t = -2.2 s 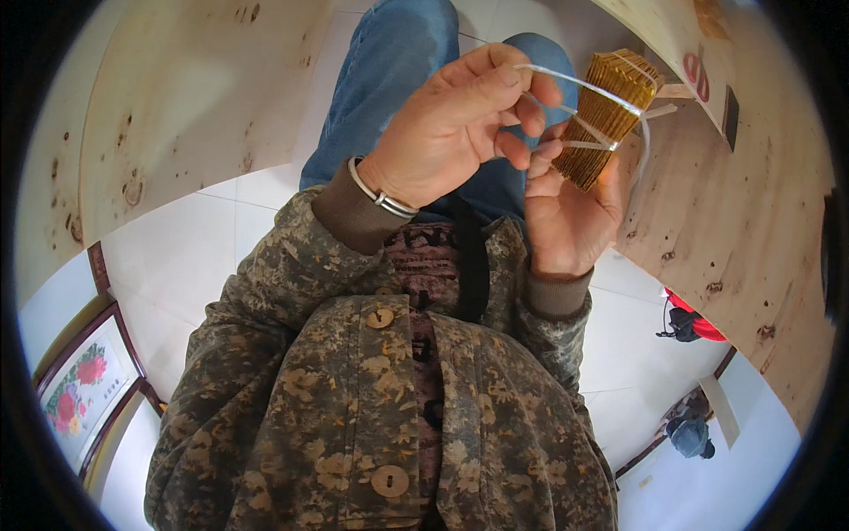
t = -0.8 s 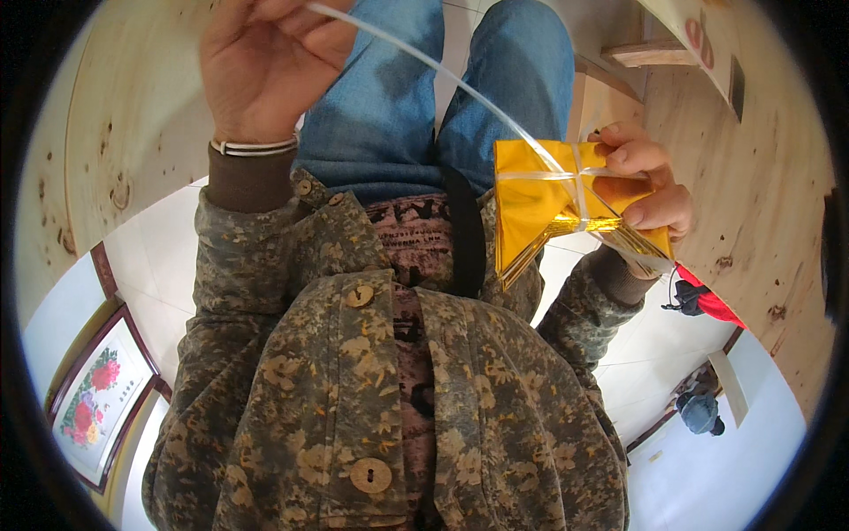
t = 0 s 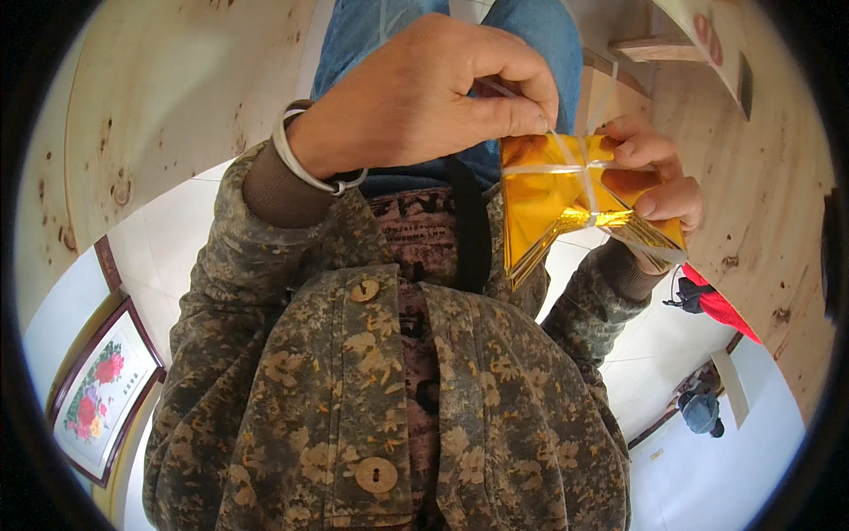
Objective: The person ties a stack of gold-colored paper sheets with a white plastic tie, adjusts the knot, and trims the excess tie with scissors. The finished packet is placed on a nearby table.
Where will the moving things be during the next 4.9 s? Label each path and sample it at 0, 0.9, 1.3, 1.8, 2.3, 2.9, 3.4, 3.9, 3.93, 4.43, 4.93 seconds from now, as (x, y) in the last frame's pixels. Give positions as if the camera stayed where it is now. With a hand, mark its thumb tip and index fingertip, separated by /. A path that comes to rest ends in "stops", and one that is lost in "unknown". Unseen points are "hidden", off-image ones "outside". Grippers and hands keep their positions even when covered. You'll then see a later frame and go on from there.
tied stack of gold paper sheets: (581, 196) (574, 197) (564, 208) (574, 191) (549, 168) (551, 129) (577, 89) (593, 101) (594, 100) (596, 112) (581, 97)
long white plastic tie strip: (531, 113) (566, 154) (550, 182) (554, 156) (537, 151) (490, 81) (477, 42) (374, 7) (379, 6) (416, 16) (509, 46)
left hand: (522, 119)/(520, 119) (536, 156)/(543, 153) (530, 167)/(521, 156) (531, 154)/(536, 147) (548, 137)/(536, 122) (466, 61)/(458, 54) (406, 25)/(392, 17) (529, 98)/(565, 75) (538, 104)/(570, 81) (551, 120)/(551, 116) (518, 86)/(539, 22)
right hand: (624, 222)/(632, 210) (603, 212)/(613, 189) (586, 211)/(598, 191) (584, 208)/(599, 137) (575, 193)/(576, 107) (588, 118)/(574, 107) (620, 94)/(599, 87) (602, 85)/(586, 82) (601, 84)/(585, 83) (605, 95)/(589, 90) (623, 101)/(606, 91)

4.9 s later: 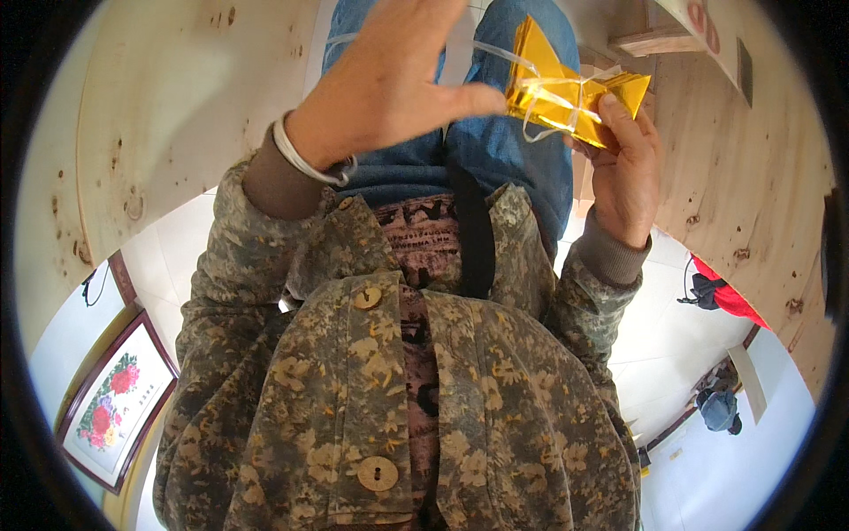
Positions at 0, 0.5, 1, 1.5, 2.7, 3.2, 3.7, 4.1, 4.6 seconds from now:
tied stack of gold paper sheets: (568, 93) (547, 107) (545, 149) (613, 40) (551, 90) (557, 127) (569, 128) (572, 117) (567, 129)
long white plastic tie strip: (484, 48) (498, 17) outside hidden hidden hidden hidden hidden hidden
left hand: (497, 87)/(510, 22) outside unknown
right hand: (609, 92)/(593, 85) (573, 105)/(575, 88) (563, 143)/(562, 121) (648, 76)/(637, 48) (670, 134)/(684, 104) (593, 188)/(607, 111) (606, 172)/(577, 76) (593, 132)/(578, 78) (577, 158)/(577, 90)

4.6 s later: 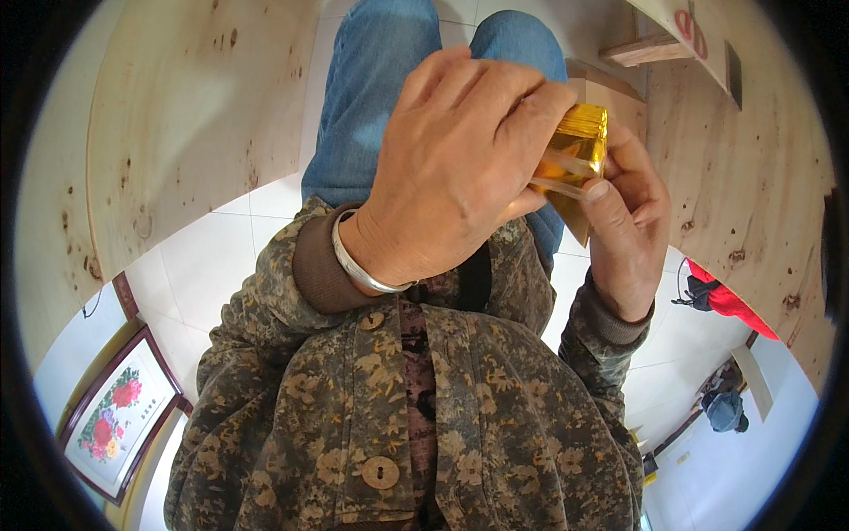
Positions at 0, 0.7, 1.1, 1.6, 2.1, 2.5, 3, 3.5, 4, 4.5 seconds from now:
tied stack of gold paper sheets: (573, 153) (547, 97) (529, 98) (565, 88) (570, 103) (565, 140) outside outside outside outside
left hand: (524, 177)/(573, 94) (540, 109)/(510, 35) (539, 57)/(528, 41) (519, 65)/(518, 44) (550, 107)/(533, 48) (560, 131)/(545, 91) outside outside outside outside
right hand: (584, 181)/(581, 114) (641, 221)/(622, 103) (509, 195)/(568, 109) (650, 159)/(607, 103) (604, 143)/(651, 106) (541, 177)/(545, 129) outside outside outside outside

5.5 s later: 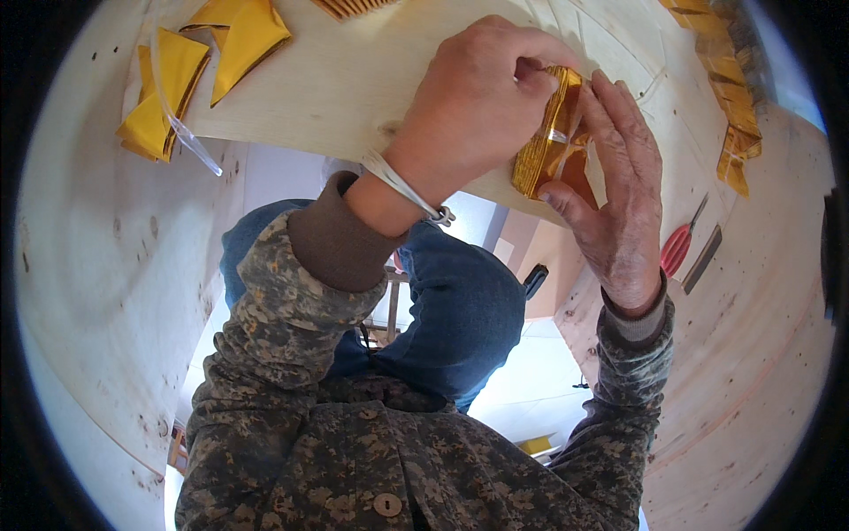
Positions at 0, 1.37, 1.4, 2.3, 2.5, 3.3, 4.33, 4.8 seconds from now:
tied stack of gold paper sheets: (557, 137) (567, 134) (565, 135) (657, 206) (676, 220) (459, 455) (459, 485) (458, 490)
left hand: (550, 79)/(568, 63) (543, 85)/(545, 53) (540, 83)/(543, 52) (627, 180)/(651, 125) (647, 211)/(659, 144) (453, 466)/(474, 430) (427, 464)/(464, 498) (434, 471)/(462, 497)
right hand: (540, 188)/(579, 91) (583, 220)/(588, 197) (582, 220)/(583, 194) (602, 249)/(621, 186) (601, 247)/(629, 191) (539, 465)/(563, 376) (468, 498)/(470, 468) (432, 505)/(454, 471)

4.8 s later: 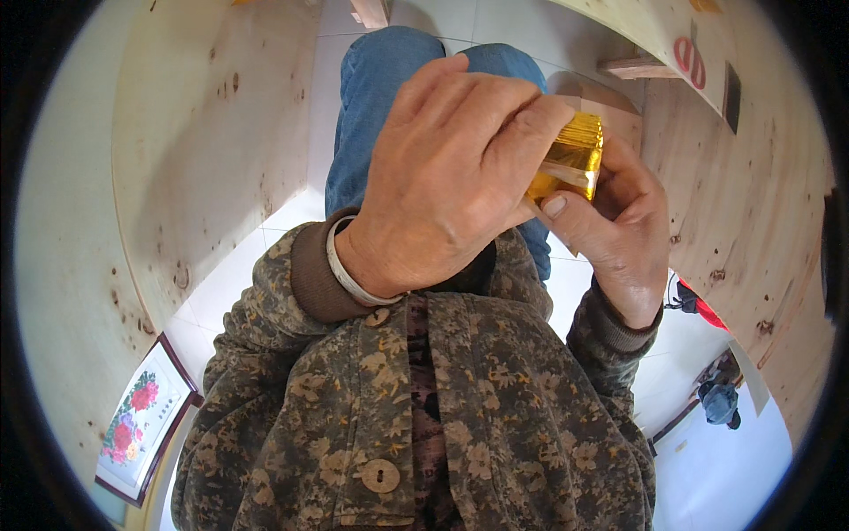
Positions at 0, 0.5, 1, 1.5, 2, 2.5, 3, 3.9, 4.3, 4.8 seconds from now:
tied stack of gold paper sheets: (568, 159) (569, 176) (558, 158) (573, 162) (560, 161) (559, 170) (563, 174) (563, 199) stops
left hand: (529, 183)/(568, 106) (543, 200)/(562, 128) (524, 174)/(547, 120) (549, 162)/(564, 148) (535, 155)/(540, 146) (539, 164)/(541, 155) (543, 171)/(547, 164) (551, 176)/(545, 170) (552, 177)/(546, 168) (545, 177)/(547, 160)
right hand: (540, 193)/(550, 128) (544, 202)/(551, 151) (561, 177)/(576, 141) (556, 182)/(581, 144) (535, 180)/(564, 132) (544, 189)/(565, 157) (556, 190)/(570, 167) (572, 181)/(564, 177) (564, 187)/(569, 179) (566, 184)/(573, 181)

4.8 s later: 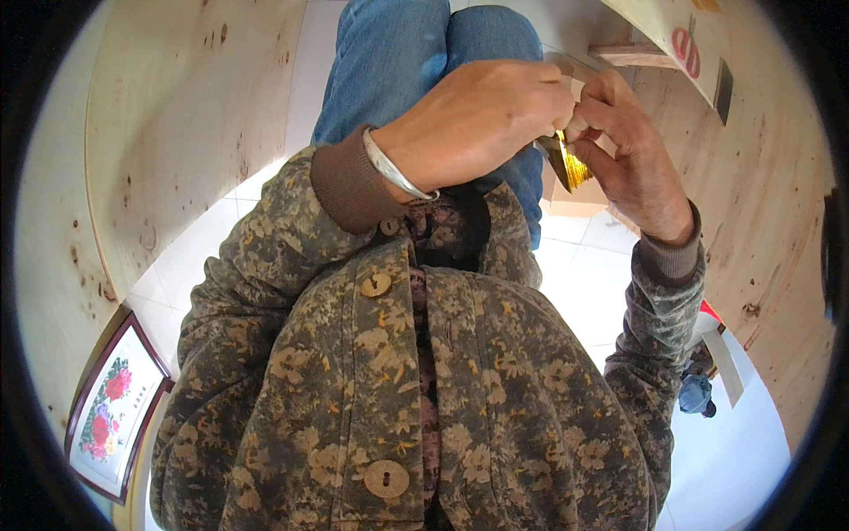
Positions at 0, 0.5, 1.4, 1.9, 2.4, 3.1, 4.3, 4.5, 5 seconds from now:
tied stack of gold paper sheets: (566, 154) (562, 128) outside outside outside outside outside outside (534, 18)
left hand: (550, 130)/(554, 113) (549, 139)/(563, 88) outside outside outside outside outside outside (504, 9)/outside
right hand: (570, 141)/(579, 136) (581, 137)/(590, 128) (580, 93)/(614, 35) (532, 69)/(604, 16) (523, 54)/(611, 14) (541, 15)/outside outside outside (557, 53)/(553, 29)

